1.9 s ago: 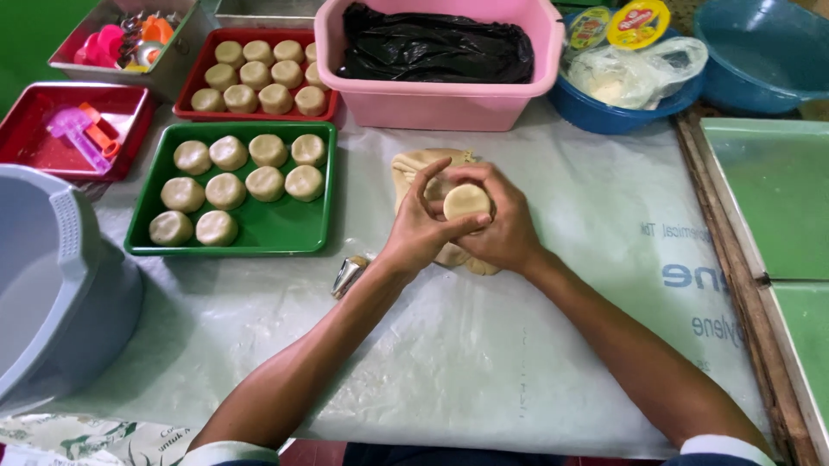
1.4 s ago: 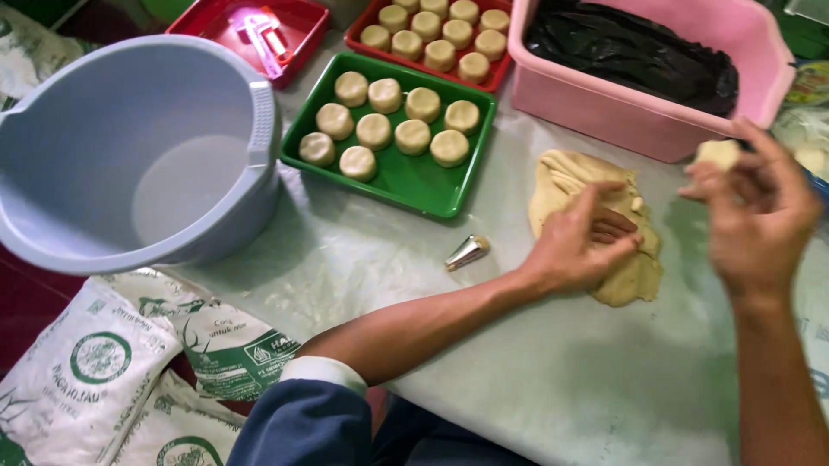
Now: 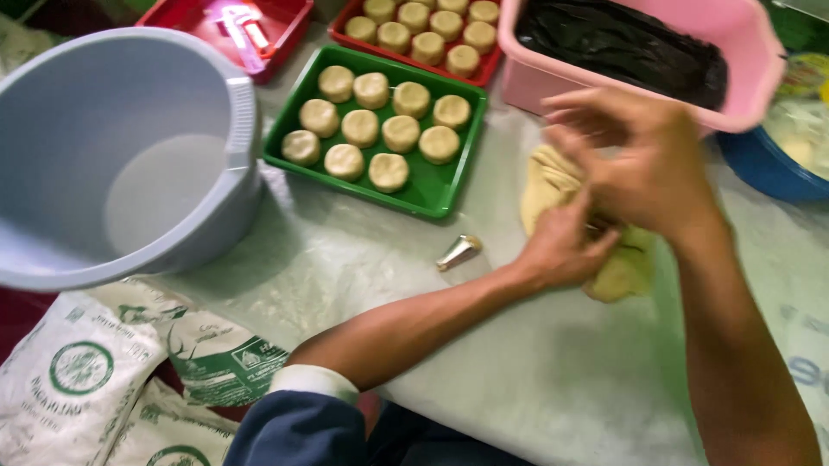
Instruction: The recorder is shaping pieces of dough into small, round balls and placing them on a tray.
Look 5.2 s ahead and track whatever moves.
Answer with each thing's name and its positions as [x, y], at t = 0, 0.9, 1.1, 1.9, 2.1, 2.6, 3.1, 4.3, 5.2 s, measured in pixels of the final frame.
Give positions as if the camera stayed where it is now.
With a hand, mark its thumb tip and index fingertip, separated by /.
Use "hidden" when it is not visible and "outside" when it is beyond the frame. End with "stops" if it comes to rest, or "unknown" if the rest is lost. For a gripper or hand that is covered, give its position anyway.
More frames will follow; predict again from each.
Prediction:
small piece of dough: hidden hidden hidden [647, 176] [658, 175] [716, 181] [603, 168] [667, 201] [688, 205]
left hand: [620, 236]/[613, 219] [637, 202]/[629, 166] [645, 206]/[629, 165] [646, 216]/[626, 161] [644, 217]/[626, 161] [637, 210]/[622, 161] [568, 135]/[598, 146] [594, 138]/[577, 211] [570, 138]/[623, 166]
right hand: [554, 138]/[551, 102] [599, 174]/[617, 155] [600, 170]/[618, 163] [649, 148]/[642, 179] [671, 145]/[654, 184] [756, 137]/[717, 182] [656, 158]/[629, 144] [638, 169]/[627, 176] [679, 159]/[655, 216]

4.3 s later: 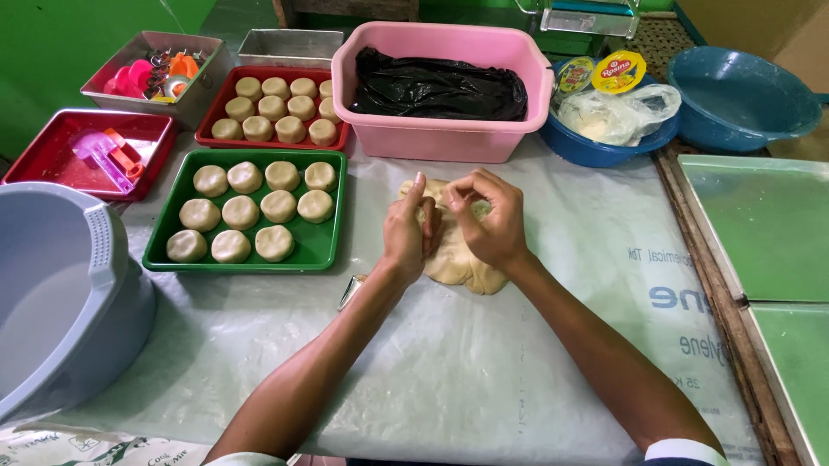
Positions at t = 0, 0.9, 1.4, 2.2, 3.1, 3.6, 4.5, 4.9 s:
small piece of dough: [477, 207] [494, 205] [428, 220] [437, 233] [438, 227] [441, 236] [439, 235] [444, 221]
left hand: [413, 175]/[426, 235] [397, 180]/[456, 186] [403, 180]/[446, 185] [437, 191]/[451, 211] [433, 189]/[451, 201] [451, 200]/[455, 199] [439, 196]/[452, 227] [474, 219]/[471, 204]
right hand: [444, 190]/[444, 197] [472, 173]/[478, 221] [434, 224]/[415, 210] [453, 200]/[455, 177] [479, 171]/[479, 159] [448, 229]/[445, 202] [477, 188]/[469, 192] [476, 187]/[469, 192]

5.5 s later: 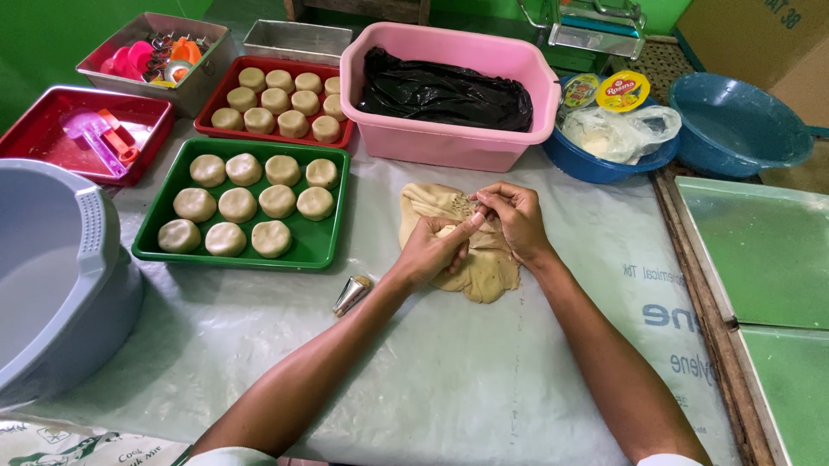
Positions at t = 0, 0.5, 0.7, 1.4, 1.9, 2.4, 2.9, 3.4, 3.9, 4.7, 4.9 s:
left hand: [478, 217]/[462, 254] [467, 211]/[455, 257] [472, 217]/[456, 254] [476, 229]/[457, 258] [475, 242]/[461, 252] [481, 242]/[459, 253] [476, 243]/[459, 253] [471, 242]/[464, 250] [471, 246]/[463, 253] [468, 241]/[463, 255] [469, 239]/[464, 257]
right hand: [478, 194]/[473, 198] [477, 194]/[471, 199] [478, 194]/[472, 198] [469, 197]/[466, 198] [458, 231]/[449, 223] [456, 236]/[449, 227] [456, 235]/[454, 230] [460, 243]/[459, 230] [458, 242]/[458, 234] [466, 232]/[460, 226] [465, 234]/[456, 223]

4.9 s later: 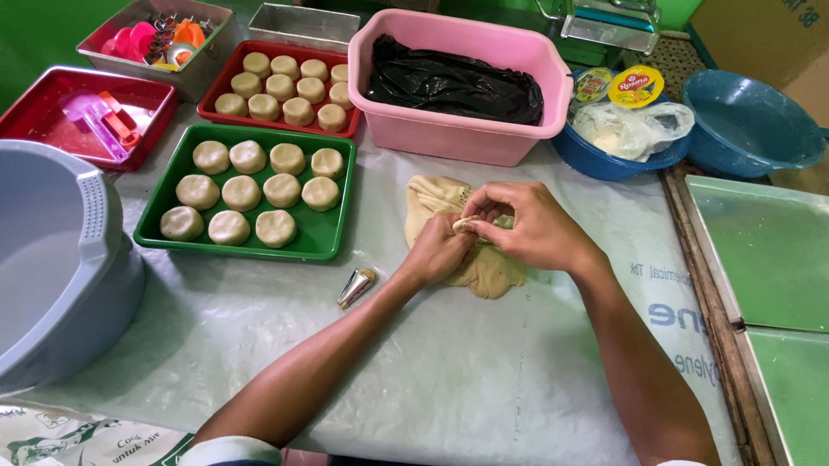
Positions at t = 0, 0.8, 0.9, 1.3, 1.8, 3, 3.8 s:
left hand: [477, 234]/[471, 252] [463, 223]/[477, 237] [464, 224]/[479, 237] [468, 215]/[479, 248] [455, 189]/[479, 258] [468, 229]/[479, 218] [474, 213]/[471, 239]
right hand: [476, 229]/[467, 218] [493, 214]/[482, 193] [489, 219]/[481, 198] [478, 219]/[474, 208] [466, 236]/[463, 229] [510, 205]/[508, 189] [484, 221]/[487, 210]

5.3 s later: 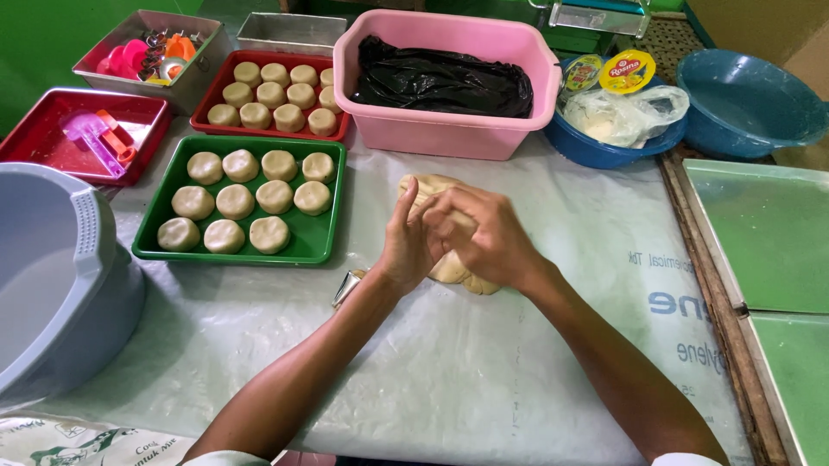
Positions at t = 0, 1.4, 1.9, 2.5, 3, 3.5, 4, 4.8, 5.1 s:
left hand: [405, 178]/[459, 188] [433, 200]/[437, 239] [440, 204]/[441, 241] [441, 208]/[441, 242] [443, 211]/[443, 242] [441, 195]/[447, 216] [449, 204]/[459, 224] [438, 212]/[453, 212] [452, 214]/[462, 219]
right hand: [427, 216]/[440, 232] [467, 220]/[467, 193] [465, 217]/[467, 194] [469, 211]/[464, 205] [483, 202]/[478, 202] [455, 222]/[439, 223] [458, 231]/[453, 223] [465, 220]/[454, 202] [466, 229]/[454, 199]

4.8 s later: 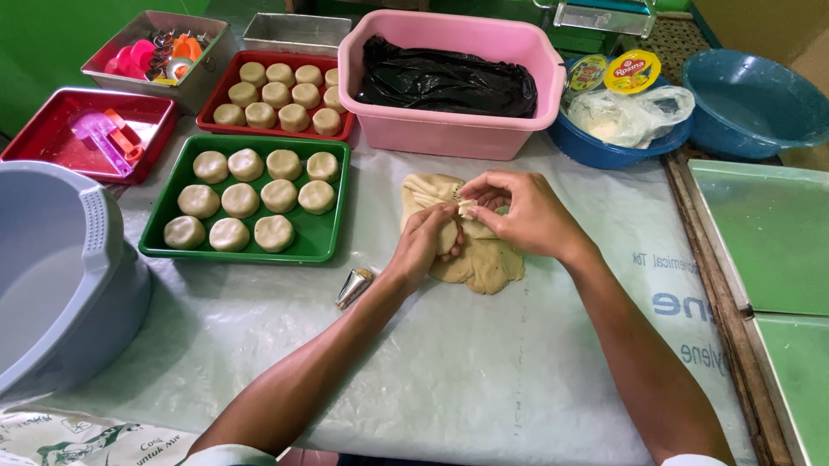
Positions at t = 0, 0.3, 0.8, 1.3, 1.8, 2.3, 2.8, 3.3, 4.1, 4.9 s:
small piece of dough: [447, 236] [451, 238] [454, 238] [444, 237] [432, 237] [454, 240] [448, 236] [439, 209] [475, 219] [495, 231]
left hand: [448, 207]/[463, 208] [462, 209]/[472, 215] [461, 221]/[474, 205] [447, 209]/[463, 220] [444, 196]/[429, 237] [466, 234]/[469, 206] [446, 208]/[472, 202] [408, 166]/[453, 169] [429, 152]/[499, 149] [462, 188]/[473, 142]
right hand: [474, 216]/[463, 197] [475, 225]/[464, 194] [473, 228]/[463, 196] [485, 213]/[480, 196] [479, 204]/[477, 194] [478, 200]/[476, 181] [479, 198]/[477, 178] [428, 220]/[427, 188] [471, 192]/[464, 218] [504, 195]/[495, 135]

